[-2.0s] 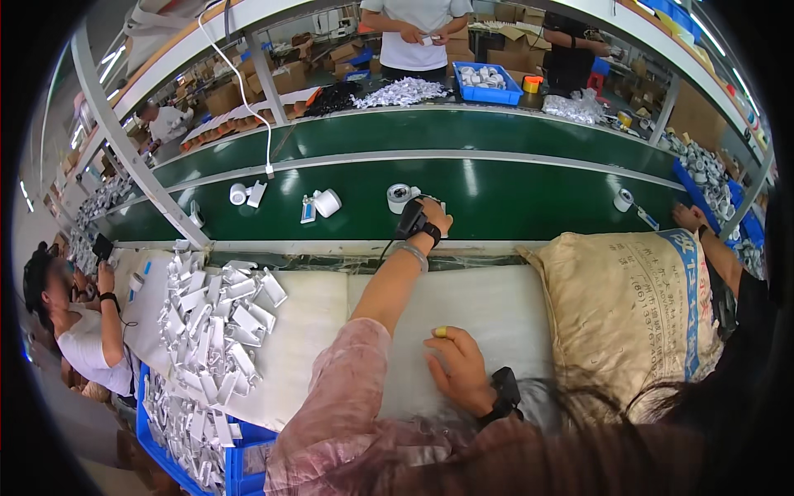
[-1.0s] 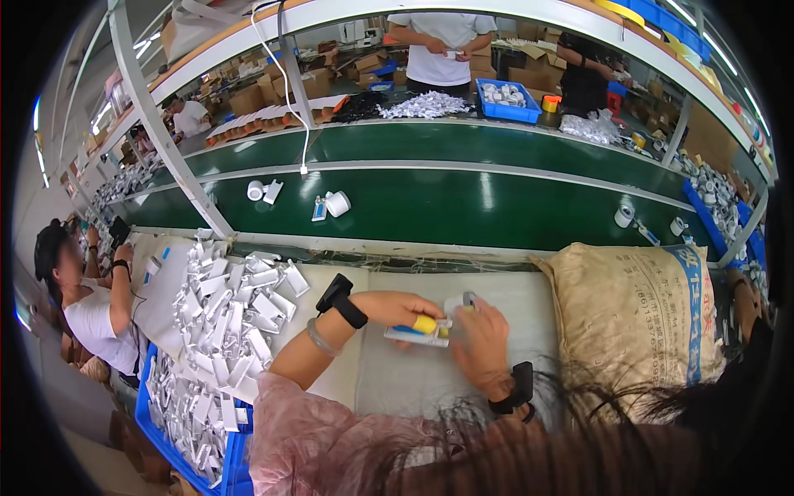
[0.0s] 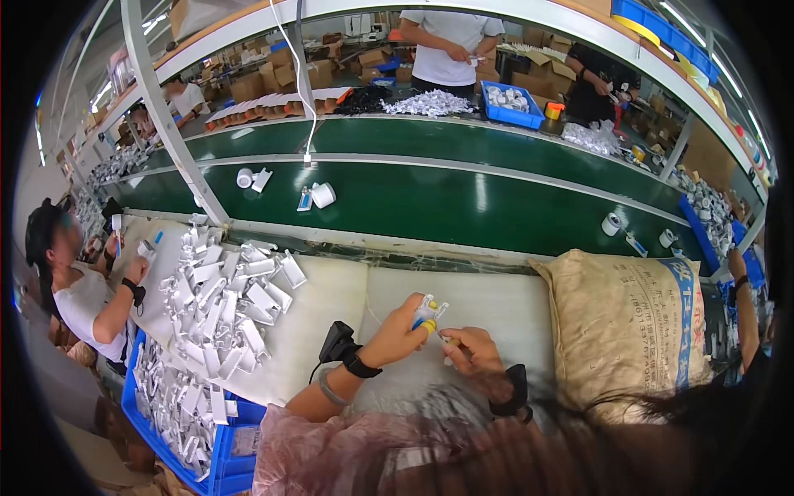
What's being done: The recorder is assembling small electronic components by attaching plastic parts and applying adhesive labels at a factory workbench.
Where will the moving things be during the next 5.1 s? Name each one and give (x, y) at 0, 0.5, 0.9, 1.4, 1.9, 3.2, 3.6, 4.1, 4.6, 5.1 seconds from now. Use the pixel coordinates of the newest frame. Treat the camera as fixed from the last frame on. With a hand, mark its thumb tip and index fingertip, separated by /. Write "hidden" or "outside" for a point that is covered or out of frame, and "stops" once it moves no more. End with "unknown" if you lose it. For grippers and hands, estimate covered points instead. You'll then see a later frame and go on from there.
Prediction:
white mini fan assembly with blue battery: (426, 317) (424, 319) (433, 332) (431, 333) (436, 330) (441, 339) (446, 338) stops
left hand: (427, 326)/(429, 309) (423, 320)/(430, 308) (434, 337)/(442, 321) (435, 341)/(443, 322) (435, 345)/(442, 322) (439, 352)/(449, 331) (446, 348)/(452, 333) (443, 344)/(447, 333) (448, 346)/(453, 333) (445, 348)/(453, 348)
right hand: (444, 351)/(443, 337) (448, 347)/(447, 335) (456, 339)/(456, 333) (452, 344)/(449, 335) (454, 342)/(453, 337) (458, 346)/(458, 341) (458, 347)/(459, 343) (454, 347)/(455, 343) (458, 346)/(458, 342) (450, 351)/(454, 348)

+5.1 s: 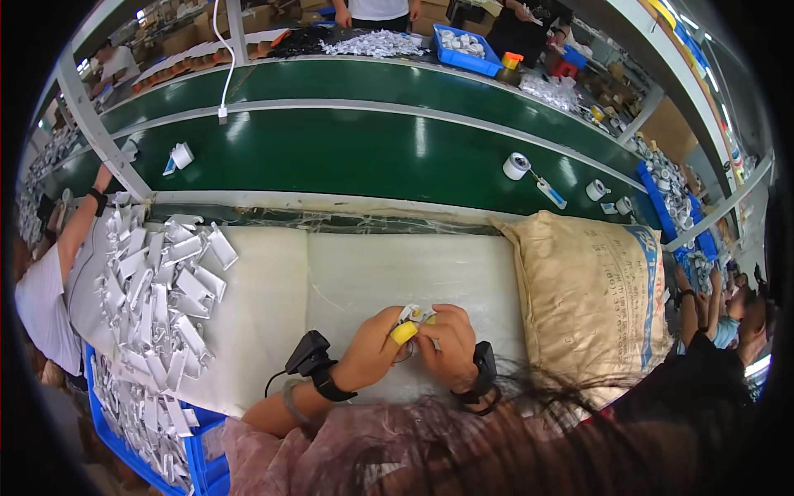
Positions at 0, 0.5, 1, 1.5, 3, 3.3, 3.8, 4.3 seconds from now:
white mini fan assembly with blue battery: (411, 321) (409, 322) (411, 322) (412, 318) (410, 323) (410, 322) (413, 324) (397, 310)
left hand: (408, 329)/(417, 326) (405, 332)/(413, 323) (408, 334)/(416, 321) (414, 326)/(419, 311) (411, 328)/(417, 319) (411, 328)/(419, 317) (411, 329)/(417, 324) (397, 312)/(406, 309)

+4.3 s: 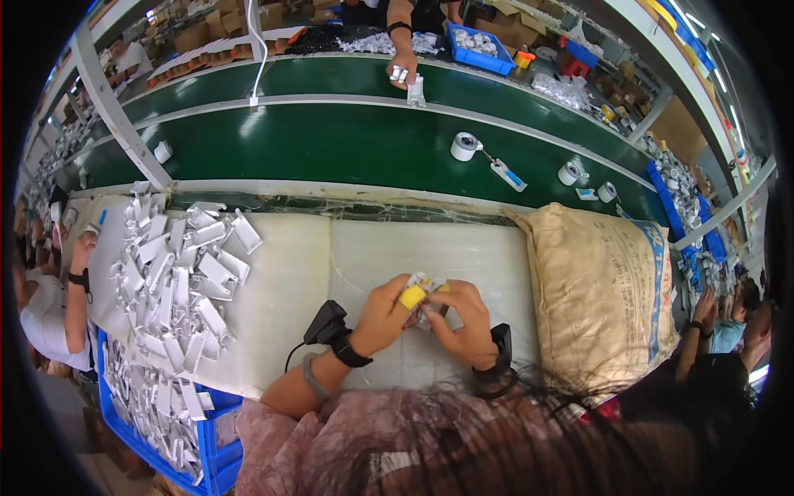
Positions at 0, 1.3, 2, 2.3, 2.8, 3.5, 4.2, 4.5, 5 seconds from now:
white mini fan assembly with blue battery: (418, 291) (404, 284) (377, 276) (367, 267) (363, 257) (364, 260) (403, 304) (398, 299) (402, 292)
bunch of white plastic covers: (416, 91) (445, 94) (666, 348) (590, 490) outside hidden hidden hidden hidden
left hand: (419, 293)/(426, 291) (402, 274)/(409, 263) (370, 254)/(385, 253) (363, 245)/(378, 251) (358, 234)/(373, 234) (360, 237)/(373, 233) (398, 269)/(417, 269) (387, 263)/(410, 270) (410, 297)/(413, 280)
right hand: (434, 310)/(437, 295) (445, 98)/(440, 102) (633, 326)/(611, 323) (572, 488)/(565, 479) outside (431, 463)/(427, 470) (451, 334)/(460, 292) (415, 322)/(421, 269) (418, 318)/(425, 278)

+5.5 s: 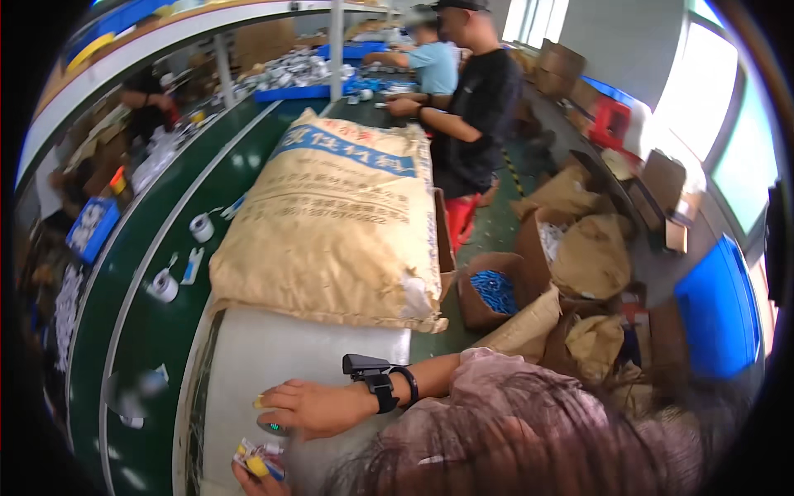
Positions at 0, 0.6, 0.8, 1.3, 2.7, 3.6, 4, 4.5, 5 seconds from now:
left hand: (255, 459)/(252, 450) (238, 457)/(245, 449) (238, 455)/(247, 445) (236, 450)/(237, 439) (238, 451)/(242, 447) stops
right hand: (307, 433)/(278, 414) (433, 266)/(415, 251) (317, 407)/(282, 389) (284, 439)/(247, 412) (277, 429)/(242, 405) unknown

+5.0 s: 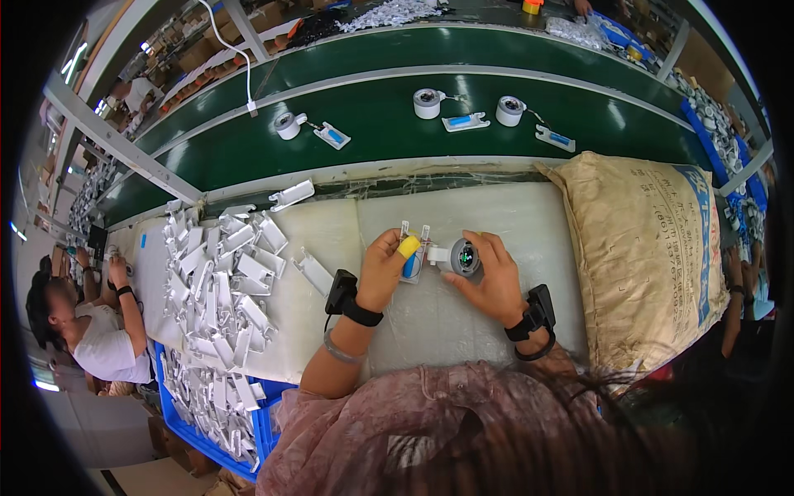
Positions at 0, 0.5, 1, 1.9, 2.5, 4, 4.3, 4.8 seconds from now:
white mini fan assembly with blue battery: (412, 259) (412, 259) (359, 163) (290, 131) stops
white mini fan assembly with blue battery: (331, 136) (331, 136) (331, 136) (267, 133) (354, 168) (416, 270) (418, 269) (424, 269)
left hand: (413, 241)/(417, 240) (410, 235)/(418, 236) (354, 141)/(366, 146) (278, 138)/(272, 131) (320, 150)/(327, 138) (431, 253)/(443, 247) (441, 268)/(446, 249) (446, 283)/(453, 258)
right hand: (451, 276)/(468, 233) (452, 275)/(467, 232) (458, 269)/(464, 236) (448, 278)/(451, 254) (458, 267)/(462, 235) (476, 268)/(477, 266) (472, 271)/(474, 265) (466, 277)/(465, 273)

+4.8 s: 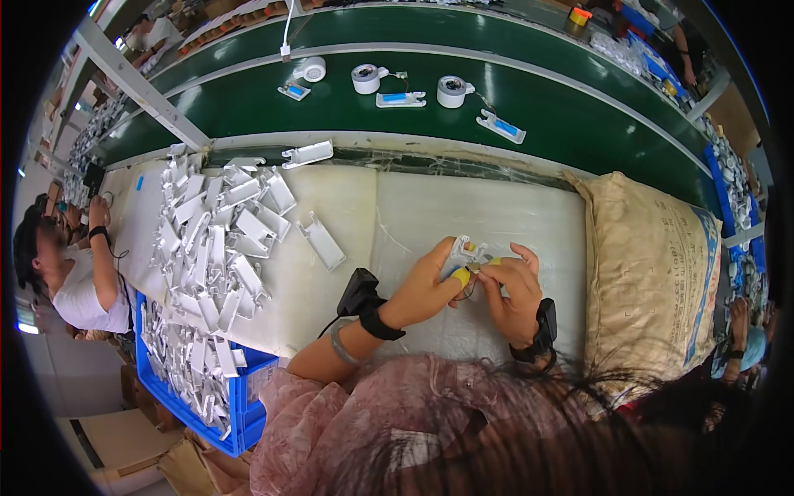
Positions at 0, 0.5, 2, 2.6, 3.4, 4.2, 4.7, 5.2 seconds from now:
white mini fan assembly with blue battery: (462, 263) (464, 268) (467, 271) (471, 269) (454, 249) (464, 92) (442, 76) (442, 76)
white mini fan assembly with blue battery: (399, 99) (399, 99) (399, 99) (399, 99) (399, 99) (399, 99) (313, 93) (313, 102)
left hand: (461, 276)/(473, 252) (463, 281)/(474, 258) (474, 287)/(480, 256) (472, 274)/(478, 253) (452, 214)/(466, 222) (452, 83)/(454, 81) (305, 105)/(298, 96) (314, 110)/(301, 108)
right hand: (483, 274)/(485, 270) (482, 277)/(484, 274) (484, 275)/(486, 273) (484, 275)/(485, 273) (487, 269)/(500, 244) (479, 271)/(483, 252) (476, 276)/(475, 263) (474, 277)/(475, 266)

